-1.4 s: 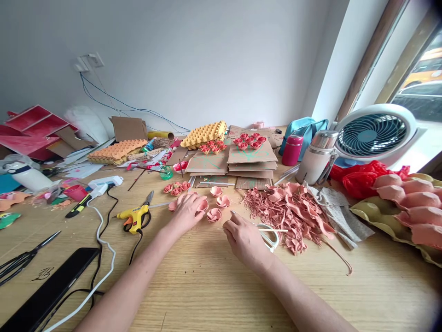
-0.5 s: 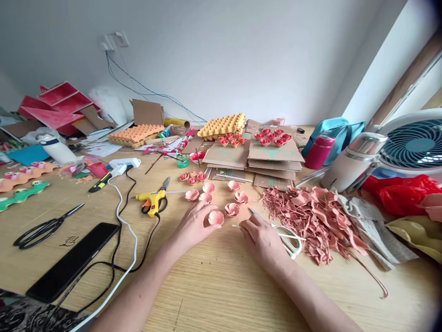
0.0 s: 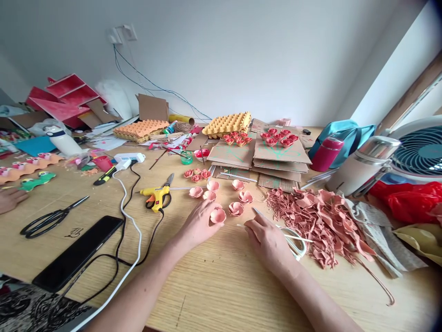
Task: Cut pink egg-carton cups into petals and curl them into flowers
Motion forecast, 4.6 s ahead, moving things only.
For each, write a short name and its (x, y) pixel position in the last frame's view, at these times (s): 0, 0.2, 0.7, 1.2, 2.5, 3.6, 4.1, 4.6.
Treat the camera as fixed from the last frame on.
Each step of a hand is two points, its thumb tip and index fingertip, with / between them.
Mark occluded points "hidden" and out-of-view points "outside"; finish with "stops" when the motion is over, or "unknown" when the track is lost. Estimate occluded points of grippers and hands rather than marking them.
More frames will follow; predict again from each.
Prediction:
pink egg-carton petal cup: (218, 216) (217, 216) (215, 214) (227, 218) (236, 231) stops
left hand: (221, 221)/(223, 213) (219, 221)/(221, 212) (218, 217)/(223, 210) (229, 225)/(234, 211) (238, 242)/(244, 217) (243, 243)/(242, 218) (245, 242)/(243, 219) (242, 239)/(246, 221)

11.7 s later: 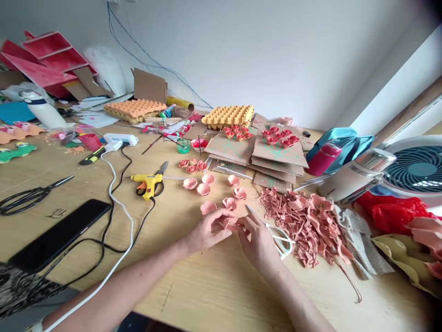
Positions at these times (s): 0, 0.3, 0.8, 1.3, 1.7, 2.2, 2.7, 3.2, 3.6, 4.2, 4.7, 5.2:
right hand: (240, 226)/(235, 228) (240, 227)/(236, 224) (238, 227)/(237, 225) (239, 226)/(238, 225) (241, 225)/(236, 221) (243, 225)/(236, 223) (243, 226)/(237, 225) (244, 225)/(238, 223) (243, 225)/(237, 225) (243, 225)/(235, 220) (241, 226)/(234, 224) (241, 224)/(234, 218)

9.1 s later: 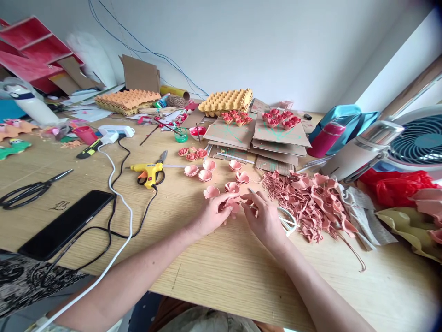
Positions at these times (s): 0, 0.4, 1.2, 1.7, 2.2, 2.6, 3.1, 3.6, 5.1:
left hand: (233, 208)/(239, 195) (233, 208)/(239, 196) (241, 208)/(243, 200) (239, 210)/(242, 199) (237, 210)/(241, 199) (239, 212)/(242, 200) (240, 210)/(238, 201) (240, 211)/(237, 204) (237, 212)/(242, 202)

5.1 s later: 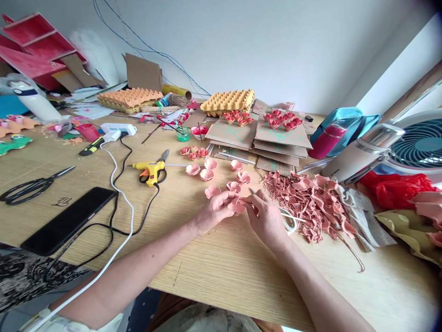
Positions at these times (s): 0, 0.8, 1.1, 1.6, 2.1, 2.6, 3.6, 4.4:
pink egg-carton petal cup: (237, 206) (229, 199) (234, 203) stops

